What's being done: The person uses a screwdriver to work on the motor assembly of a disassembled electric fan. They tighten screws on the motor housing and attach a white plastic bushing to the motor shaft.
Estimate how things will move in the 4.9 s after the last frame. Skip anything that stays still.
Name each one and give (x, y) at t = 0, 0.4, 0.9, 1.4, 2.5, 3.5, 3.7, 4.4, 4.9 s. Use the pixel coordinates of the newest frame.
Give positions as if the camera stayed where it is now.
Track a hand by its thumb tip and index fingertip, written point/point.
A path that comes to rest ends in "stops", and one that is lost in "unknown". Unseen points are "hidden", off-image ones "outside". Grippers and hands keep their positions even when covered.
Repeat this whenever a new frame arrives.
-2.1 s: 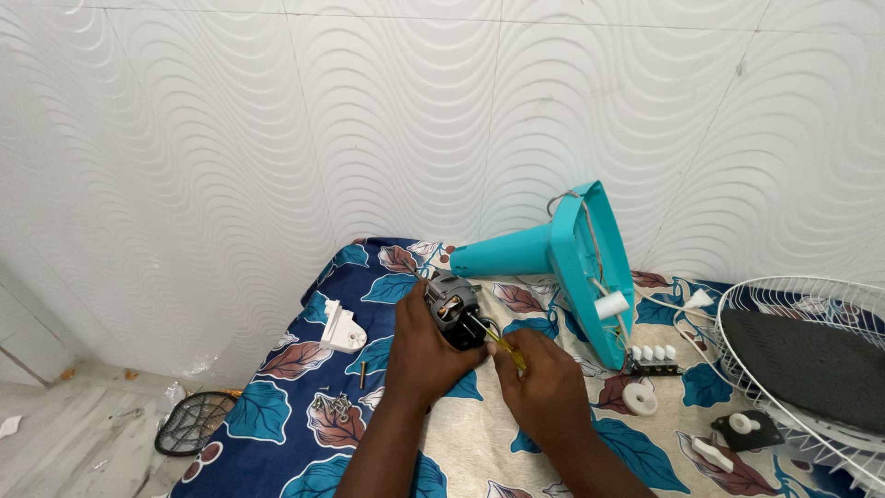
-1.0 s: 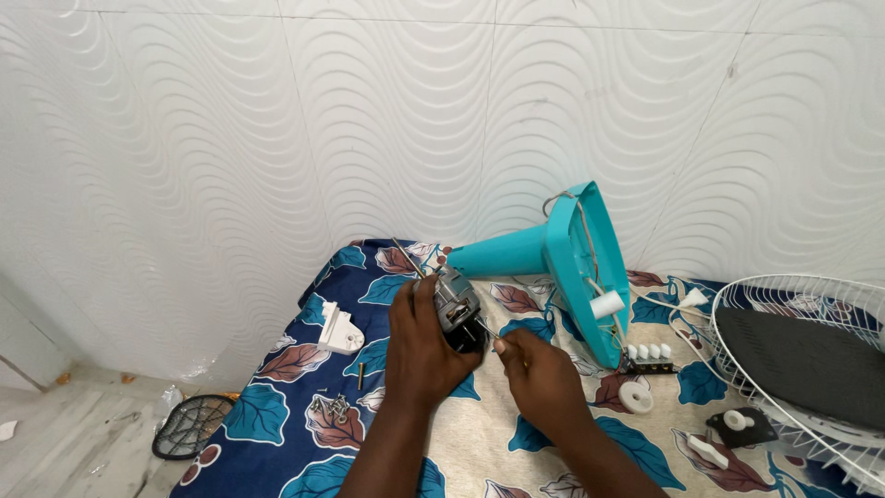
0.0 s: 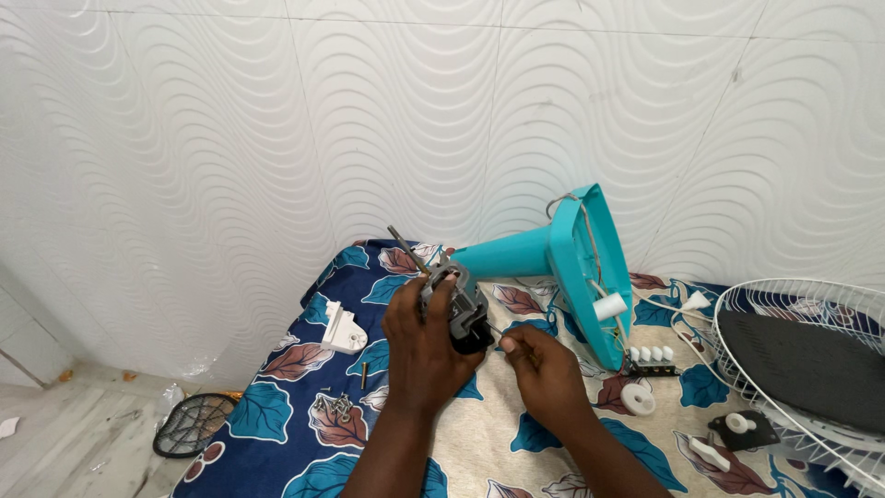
left hand: (481, 330)/(449, 278) (483, 335)/(439, 274) (488, 348)/(429, 275) (505, 350)/(436, 280) (499, 351)/(432, 281) stops

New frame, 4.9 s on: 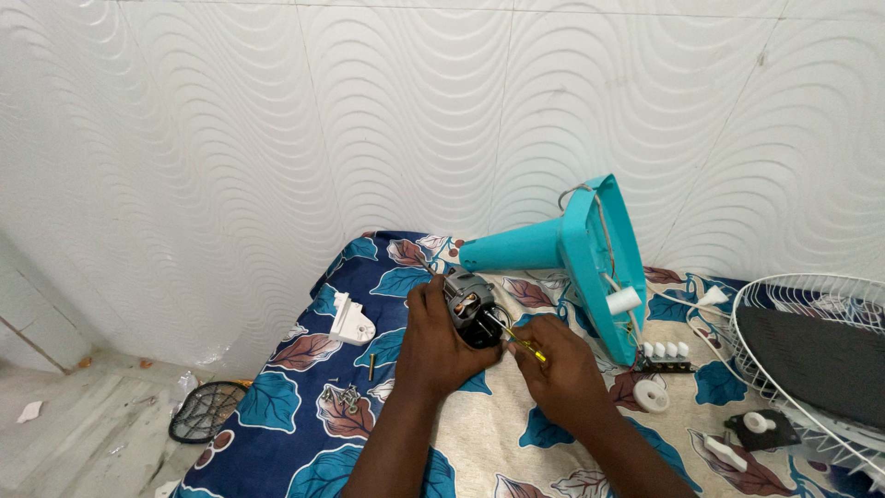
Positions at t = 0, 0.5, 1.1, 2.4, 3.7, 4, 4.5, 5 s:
yellow-handled screwdriver: (520, 342) (515, 334) (512, 332) (518, 336) (514, 310) (510, 305) (514, 313) (490, 327)
left hand: (502, 348)/(435, 275) (505, 345)/(434, 271) (504, 340)/(437, 271) (503, 347)/(435, 274) (497, 345)/(439, 273) (492, 347)/(436, 276) (503, 352)/(418, 276) (452, 339)/(451, 327)
right hand: (510, 346)/(514, 339) (505, 339)/(517, 319) (511, 334)/(512, 336) (515, 339)/(528, 303) (490, 318)/(490, 318) (488, 317)/(488, 321) (488, 321)/(488, 323) (462, 340)/(458, 346)

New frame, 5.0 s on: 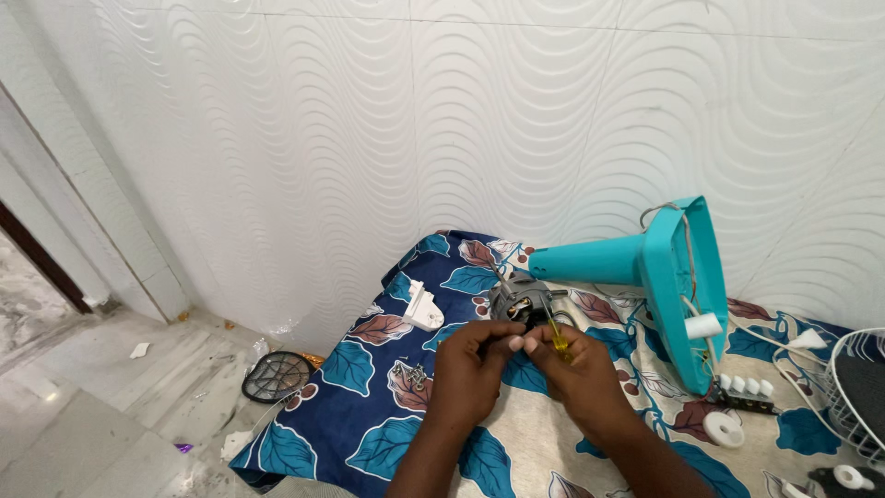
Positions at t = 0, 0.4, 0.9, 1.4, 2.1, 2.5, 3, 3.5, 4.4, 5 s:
yellow-handled screwdriver: (556, 333) (516, 368) (511, 374) (476, 355) (419, 363) (417, 361) (426, 353) (432, 352) (422, 352) (422, 351)
left hand: (519, 338)/(518, 327) (467, 358)/(472, 344) (410, 374)/(405, 344) (389, 354)/(393, 327) (395, 368)/(399, 358) (400, 372)/(399, 362) (395, 368)/(395, 358) (399, 362)/(396, 354) (382, 354)/(386, 346) (385, 359)/(393, 351)
right hand: (528, 341)/(521, 347) (498, 381)/(494, 383) (495, 385)/(490, 399) (459, 370)/(468, 385) (421, 387)/(416, 367) (413, 388)/(409, 360) (427, 373)/(420, 363) (431, 368)/(422, 359) (416, 370)/(421, 356) (415, 378)/(423, 363)

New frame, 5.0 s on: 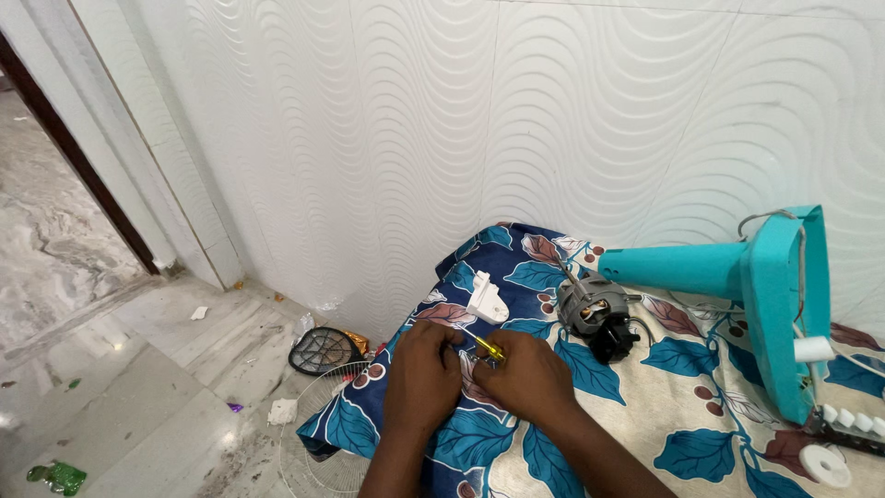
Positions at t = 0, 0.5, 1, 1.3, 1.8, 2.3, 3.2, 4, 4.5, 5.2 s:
grey and black fan motor: (597, 315) (597, 315) (597, 315) (597, 315) (597, 315) (597, 315) (608, 318) (608, 315) (601, 314) (584, 301)
yellow-handled screwdriver: (484, 344) (495, 346) (498, 346) (506, 343) (648, 323) (655, 327) (663, 319) (658, 315) (630, 321) (645, 336)
left hand: (446, 349)/(455, 341) (459, 350)/(461, 342) (475, 350)/(470, 346) (472, 349)/(467, 347) (472, 350)/(466, 351) (482, 342)/(475, 335) (612, 351)/(600, 313) (627, 367)/(601, 308) (624, 366)/(569, 271) (619, 346)/(548, 268)
right hand: (475, 371)/(483, 357) (484, 360)/(483, 349) (483, 355)/(483, 358) (485, 353)/(483, 356) (615, 331)/(622, 325) (624, 330)/(620, 330) (626, 324)/(628, 332) (633, 319)/(630, 330) (635, 331)/(631, 334) (638, 345)/(641, 334)

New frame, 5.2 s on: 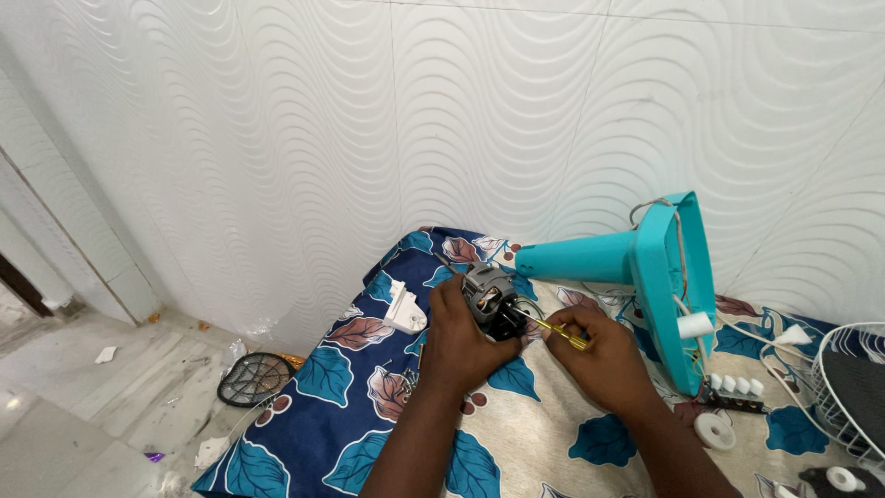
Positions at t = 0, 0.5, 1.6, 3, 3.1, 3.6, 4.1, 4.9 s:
yellow-handled screwdriver: (555, 329) (557, 331) (553, 331) (548, 333) (542, 329) (540, 328) (534, 328) (530, 327)
right hand: (548, 339)/(551, 327) (543, 336)/(548, 326) (536, 335)/(557, 328) (535, 338)/(551, 331) (535, 331)/(546, 333) (538, 333)/(549, 341) (535, 331)/(540, 338) (535, 331)/(541, 343)

